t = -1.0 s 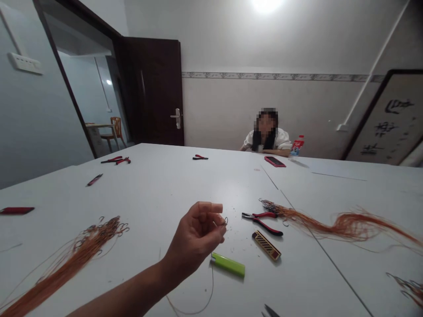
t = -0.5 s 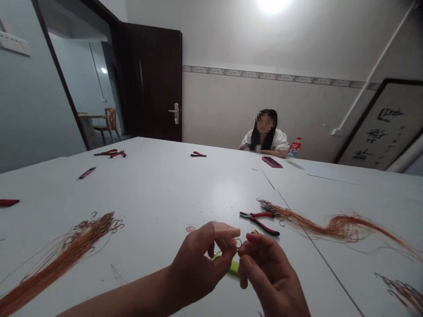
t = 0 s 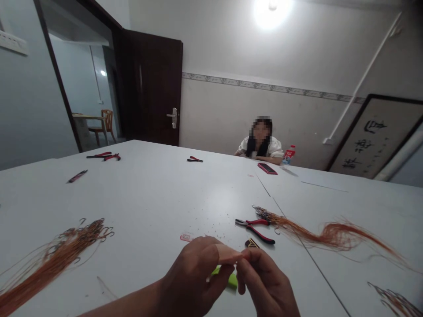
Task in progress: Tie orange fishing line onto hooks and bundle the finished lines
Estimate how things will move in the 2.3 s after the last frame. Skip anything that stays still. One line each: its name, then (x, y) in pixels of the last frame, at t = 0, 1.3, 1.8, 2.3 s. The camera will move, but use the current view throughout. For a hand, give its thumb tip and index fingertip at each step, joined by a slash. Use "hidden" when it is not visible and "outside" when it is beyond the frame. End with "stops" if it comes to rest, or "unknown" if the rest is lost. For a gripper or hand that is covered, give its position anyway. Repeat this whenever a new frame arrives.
metal fishing hook: (239, 257) (231, 263) (238, 267) (231, 265)
left hand: (226, 266)/(240, 262) (225, 262)/(235, 250) (221, 273)/(238, 272) (228, 269)/(237, 259)
right hand: (243, 256)/(240, 269) (233, 269)/(227, 267) unknown

